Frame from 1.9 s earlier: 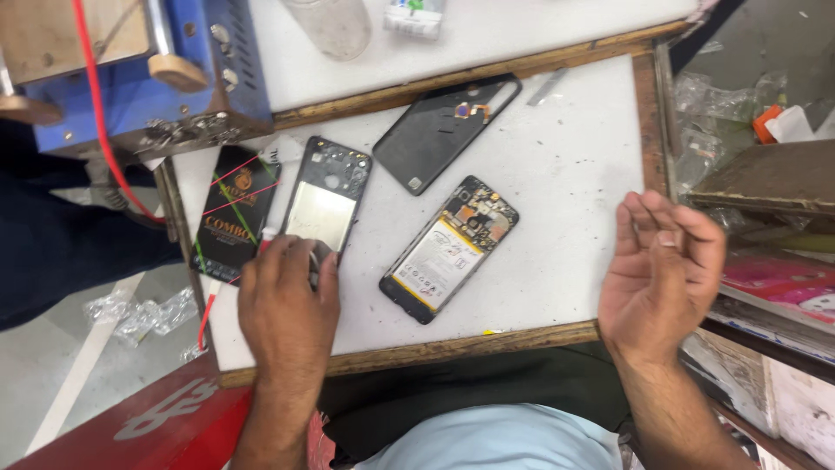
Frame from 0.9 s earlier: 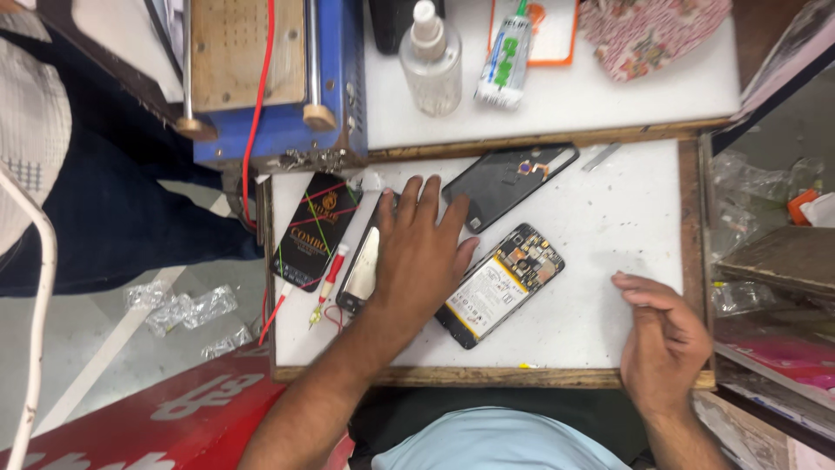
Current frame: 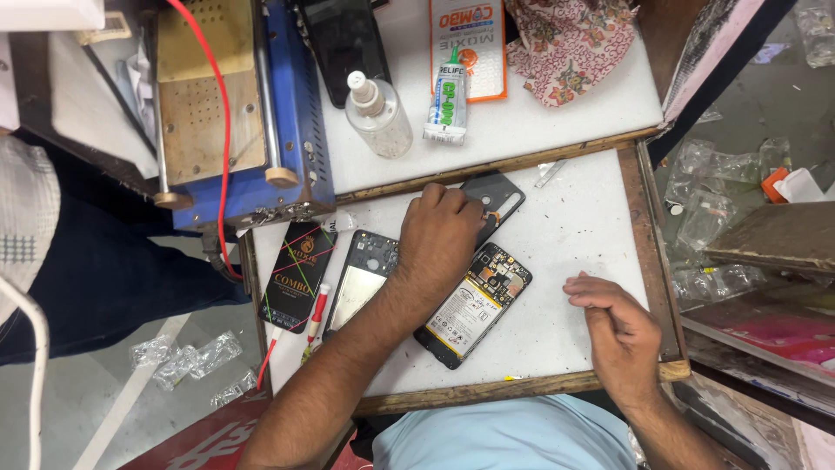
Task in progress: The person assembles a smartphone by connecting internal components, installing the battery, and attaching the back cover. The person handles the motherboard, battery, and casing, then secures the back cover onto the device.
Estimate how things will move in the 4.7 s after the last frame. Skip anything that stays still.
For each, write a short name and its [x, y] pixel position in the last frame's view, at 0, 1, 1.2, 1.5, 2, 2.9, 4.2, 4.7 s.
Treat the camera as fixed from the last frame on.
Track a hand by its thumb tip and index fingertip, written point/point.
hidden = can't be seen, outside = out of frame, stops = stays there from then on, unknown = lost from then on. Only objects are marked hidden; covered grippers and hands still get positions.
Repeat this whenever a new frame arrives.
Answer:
purple fingerprint sensor with orange flex cable: [491, 217] hidden hidden hidden hidden [473, 288] [505, 303] [508, 301]
left hand: [481, 227]/[479, 211] [476, 225]/[487, 206] [470, 226]/[485, 212] [433, 252]/[433, 243] [421, 261]/[422, 247] [464, 291]/[469, 277] [494, 296]/[497, 284] [495, 297]/[496, 286]
right hand: [589, 301]/[574, 302] [516, 217]/[524, 206] [517, 219]/[524, 207] [511, 224]/[518, 210] [491, 228]/[501, 221] [529, 299]/[528, 295] [537, 331]/[509, 312] [543, 332]/[512, 313]

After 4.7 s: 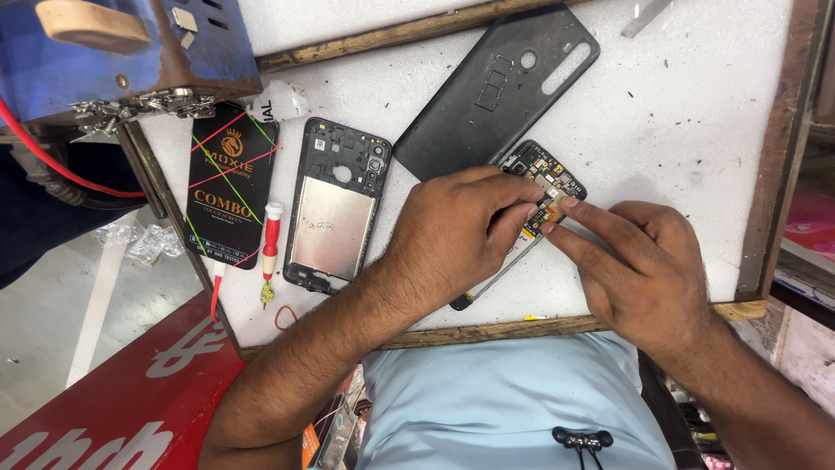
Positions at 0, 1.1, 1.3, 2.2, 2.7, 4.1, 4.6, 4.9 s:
black phone midframe with silver plate: [337, 208] [337, 208] [337, 208] [337, 208] [334, 200] [399, 270] [508, 245] [504, 234]
purple fingerprint sensor with orange flex cable: [545, 213] [536, 211] [531, 218] [529, 212] [527, 220] stops
left hand: [529, 212]/[532, 194] [502, 247]/[522, 199] [494, 254]/[514, 206] [376, 276]/[331, 227] [363, 271]/[328, 236] [418, 355]/[382, 268] [515, 306]/[497, 255] [522, 297]/[498, 243]
right hand: [588, 253]/[549, 230] [581, 249]/[549, 226] [581, 248]/[555, 223] [550, 261]/[545, 218] [545, 262]/[537, 215] [646, 271]/[648, 220] [614, 246]/[615, 208] [577, 242]/[577, 206]

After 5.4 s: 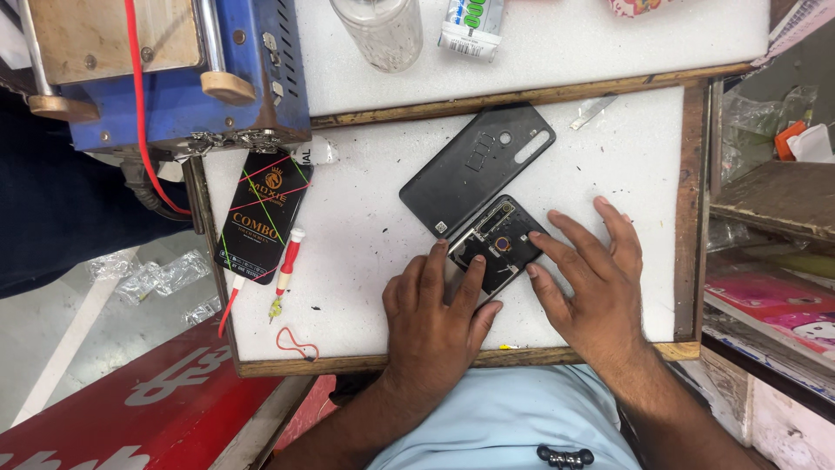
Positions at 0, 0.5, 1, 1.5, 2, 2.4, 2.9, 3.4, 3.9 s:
opened smartphone body with battery: [485, 261] [485, 261] [495, 283] [497, 349] [523, 314] [497, 360] [521, 365] [518, 371] [526, 381]
black phone midframe with silver plate: [485, 260] [484, 260] [495, 288] [495, 353] [522, 318] [490, 369] [514, 371] [510, 376] [518, 388]
purple fingerprint sensor with orange flex cable: [502, 244] [502, 244] [520, 274] [520, 327] [568, 308] [506, 413] [521, 416] [517, 422] [517, 435]
left hand: [500, 311]/[477, 260] [497, 299]/[480, 249] [489, 270]/[488, 254] [496, 302]/[499, 316] [453, 343]/[464, 343] [432, 312]/[431, 312] [474, 344]/[483, 355] [487, 413]/[493, 395] [479, 343]/[475, 363]
right hand: [532, 270]/[536, 239] [516, 275]/[535, 239] [548, 279]/[571, 223] [549, 296]/[526, 290] [605, 283]/[574, 289] [545, 344]/[525, 351] [555, 306]/[524, 342] [556, 323]/[537, 357] [549, 313]/[539, 352]

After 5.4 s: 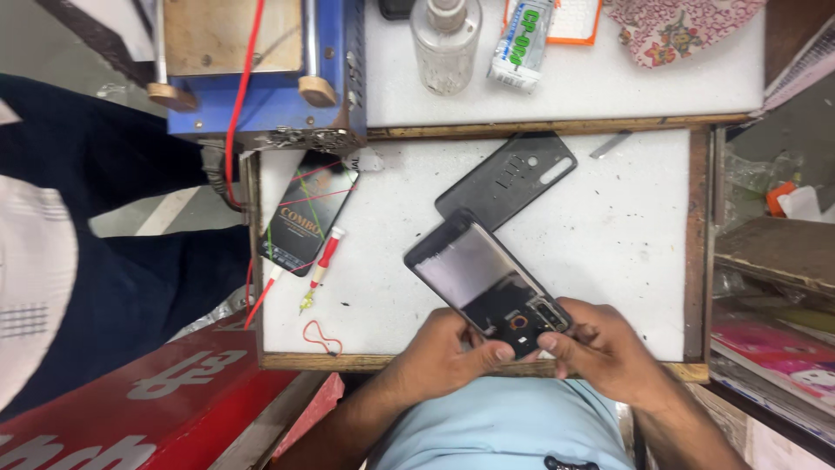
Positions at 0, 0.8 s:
opened smartphone body with battery: [487, 283] [504, 291]
black phone midframe with silver plate: [487, 283] [504, 291]
purple fingerprint sensor with orange flex cable: [518, 322] [538, 298]
left hand: [501, 341]/[502, 327] [461, 322]/[423, 247]
right hand: [543, 341]/[532, 336] [564, 313]/[560, 259]

